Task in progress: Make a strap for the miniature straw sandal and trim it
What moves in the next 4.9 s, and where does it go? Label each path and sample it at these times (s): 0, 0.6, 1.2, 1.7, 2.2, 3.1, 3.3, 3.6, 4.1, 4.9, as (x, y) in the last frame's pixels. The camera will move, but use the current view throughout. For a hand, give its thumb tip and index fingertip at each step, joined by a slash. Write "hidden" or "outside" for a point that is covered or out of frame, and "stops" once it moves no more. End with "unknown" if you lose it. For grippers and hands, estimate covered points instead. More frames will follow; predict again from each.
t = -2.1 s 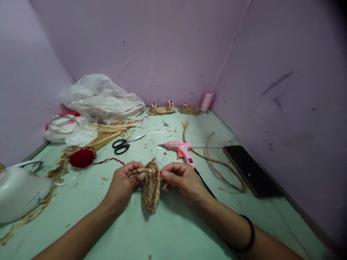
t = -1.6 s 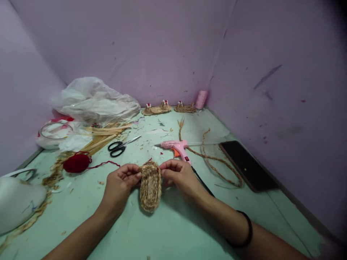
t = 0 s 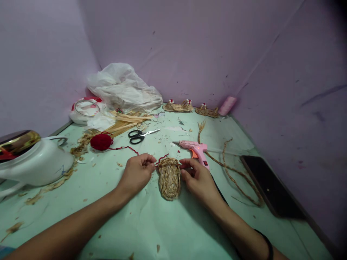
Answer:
miniature straw sandal: (169, 178) (168, 173) (170, 171) stops
red yarn strand: (126, 147) (126, 147) (126, 147) (126, 147) (126, 147) (126, 147) (126, 147) (126, 147) (126, 147) (140, 158)
right hand: (181, 171)/(178, 163) (175, 173)/(179, 174) (178, 172)/(179, 170) (177, 170)/(178, 171) (177, 170)/(177, 170) (177, 171)/(178, 171) (177, 171)/(177, 170) (177, 171)/(177, 170) (177, 167)/(178, 172) (177, 166)/(178, 173)

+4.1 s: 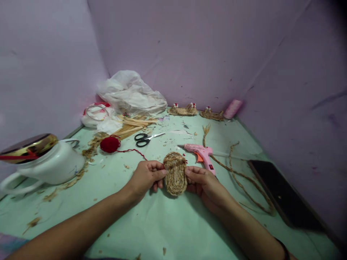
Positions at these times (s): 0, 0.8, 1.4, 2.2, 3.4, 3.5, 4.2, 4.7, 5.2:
braided straw rope: (255, 183) (255, 183) (258, 182) (272, 174) (338, 17) (251, 120) (168, 131) (176, 138) (170, 140)
red yarn strand: (134, 149) (146, 160) (151, 164) (152, 164) (148, 162) (145, 159) (127, 150) stops
left hand: (169, 172)/(167, 175) (146, 148)/(146, 148) (152, 157)/(152, 155) (154, 159)/(151, 156) (147, 144)/(147, 150) (137, 136)/(140, 141) (157, 158)/(160, 160) (161, 165)/(162, 161) (164, 166)/(159, 165)
right hand: (183, 170)/(183, 174) (182, 169)/(184, 176) (268, 156)/(265, 162) (264, 161)/(263, 162) unknown

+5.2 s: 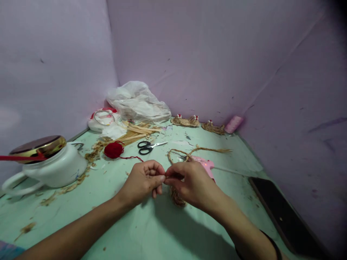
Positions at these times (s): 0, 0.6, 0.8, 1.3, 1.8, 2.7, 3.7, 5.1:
braided straw rope: (177, 152) (175, 153) (176, 153) (187, 155) (213, 176) (218, 178) (216, 187) (214, 197)
red yarn strand: (134, 157) (134, 158) (135, 157) (149, 173) (160, 162) (161, 170) (162, 180) (128, 172)
left hand: (169, 178)/(164, 175) (161, 180)/(169, 180) (155, 180)/(161, 183) (151, 158)/(153, 162) (156, 162)/(155, 167) (157, 169)/(153, 174) (159, 180)/(158, 186) (167, 183)/(163, 194)
right hand: (168, 181)/(164, 182) (170, 179)/(166, 181) (170, 181)/(164, 182) (212, 162)/(208, 161) (245, 159)/(238, 155) (171, 169)/(172, 178) (166, 178)/(169, 184) (171, 174)/(171, 181)

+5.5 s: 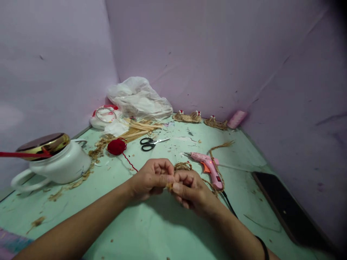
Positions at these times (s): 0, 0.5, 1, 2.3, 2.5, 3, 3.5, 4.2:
braided straw rope: (218, 181) (219, 180) (181, 184) (178, 224) (175, 214) (190, 234) (184, 233) (185, 237)
red yarn strand: (132, 164) (133, 165) (166, 165) (133, 168) (135, 164) (134, 166) (132, 164) (141, 164)
left hand: (177, 178)/(171, 176) (176, 172)/(176, 177) (168, 160)/(164, 163) (170, 181)/(167, 183) (169, 180)/(165, 184) (170, 183)/(168, 185) (170, 188)/(167, 195) (167, 187)/(169, 195)
right hand: (172, 184)/(175, 191) (174, 170)/(174, 177) (182, 186)/(187, 202) (174, 186)/(169, 186) (176, 193)/(170, 194) (177, 191)/(173, 194) (175, 187)/(170, 189) (169, 187)/(177, 188)

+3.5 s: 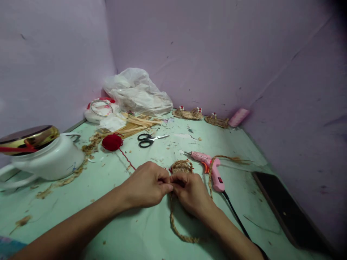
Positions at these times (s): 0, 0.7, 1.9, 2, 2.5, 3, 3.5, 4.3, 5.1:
braided straw rope: (181, 235) (182, 240) (179, 235) (180, 234) (179, 233) (179, 227) (181, 224) (183, 227) (183, 227)
red yarn strand: (128, 161) (137, 162) (137, 155) (134, 156) (134, 156) (145, 160) (134, 159) (151, 160) (149, 161)
left hand: (168, 188)/(164, 195) (165, 186)/(167, 194) (165, 185)/(169, 181) (165, 184)/(169, 180) (163, 181)/(165, 189) (164, 181)/(167, 181) (159, 177)/(160, 179) (167, 178)/(163, 185) (166, 181)/(163, 190)
right hand: (173, 186)/(168, 189) (167, 186)/(175, 187) (170, 188)/(176, 192) (172, 185)/(177, 190) (172, 183)/(171, 185) (173, 181)/(172, 185) (173, 178)/(175, 180) (181, 169)/(179, 173) (177, 169)/(177, 172)

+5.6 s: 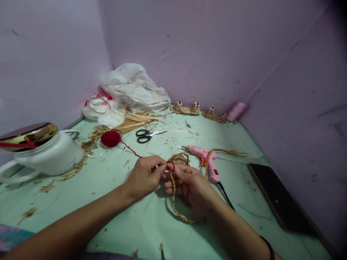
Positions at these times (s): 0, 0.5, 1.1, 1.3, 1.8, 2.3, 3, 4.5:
braided straw rope: (179, 214) (187, 211) (193, 210) (196, 209) (196, 206) (196, 206) (196, 205) (189, 207)
red yarn strand: (133, 151) (166, 163) (155, 162) (157, 159) (164, 156) (152, 152) (152, 150) (146, 158)
black-handled scissors: (149, 135) (149, 135) (149, 135) (150, 135) (156, 149) (174, 180) (172, 181) (170, 186)
left hand: (164, 167)/(167, 173) (162, 163)/(166, 168) (139, 140)/(142, 140) (141, 141)/(146, 137) (160, 157)/(161, 145) (171, 187)/(177, 173) (170, 196)/(181, 186) (176, 205)/(181, 197)
right hand: (171, 168)/(165, 170) (174, 169)/(174, 169) (182, 160)/(183, 165) (185, 158)/(185, 162) (189, 153)/(190, 160) (193, 152)/(191, 154) (196, 150)/(194, 152) (179, 162)/(180, 170)

